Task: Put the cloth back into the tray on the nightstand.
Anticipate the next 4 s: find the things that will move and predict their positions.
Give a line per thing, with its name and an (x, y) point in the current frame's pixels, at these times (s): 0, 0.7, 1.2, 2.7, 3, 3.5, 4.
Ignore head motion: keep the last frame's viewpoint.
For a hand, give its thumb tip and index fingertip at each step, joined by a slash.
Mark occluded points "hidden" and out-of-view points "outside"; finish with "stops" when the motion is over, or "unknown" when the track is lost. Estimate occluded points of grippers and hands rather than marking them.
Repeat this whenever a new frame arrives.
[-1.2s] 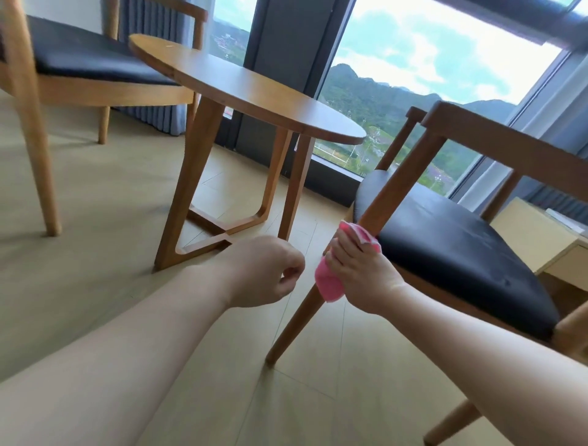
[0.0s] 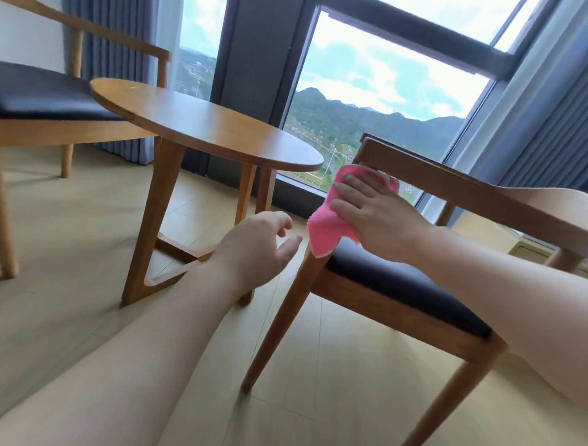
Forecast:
pink cloth: (342, 208) outside hidden outside outside outside (554, 214)
left hand: (302, 232)/(294, 224) outside unknown
right hand: (359, 226)/(338, 204) outside unknown

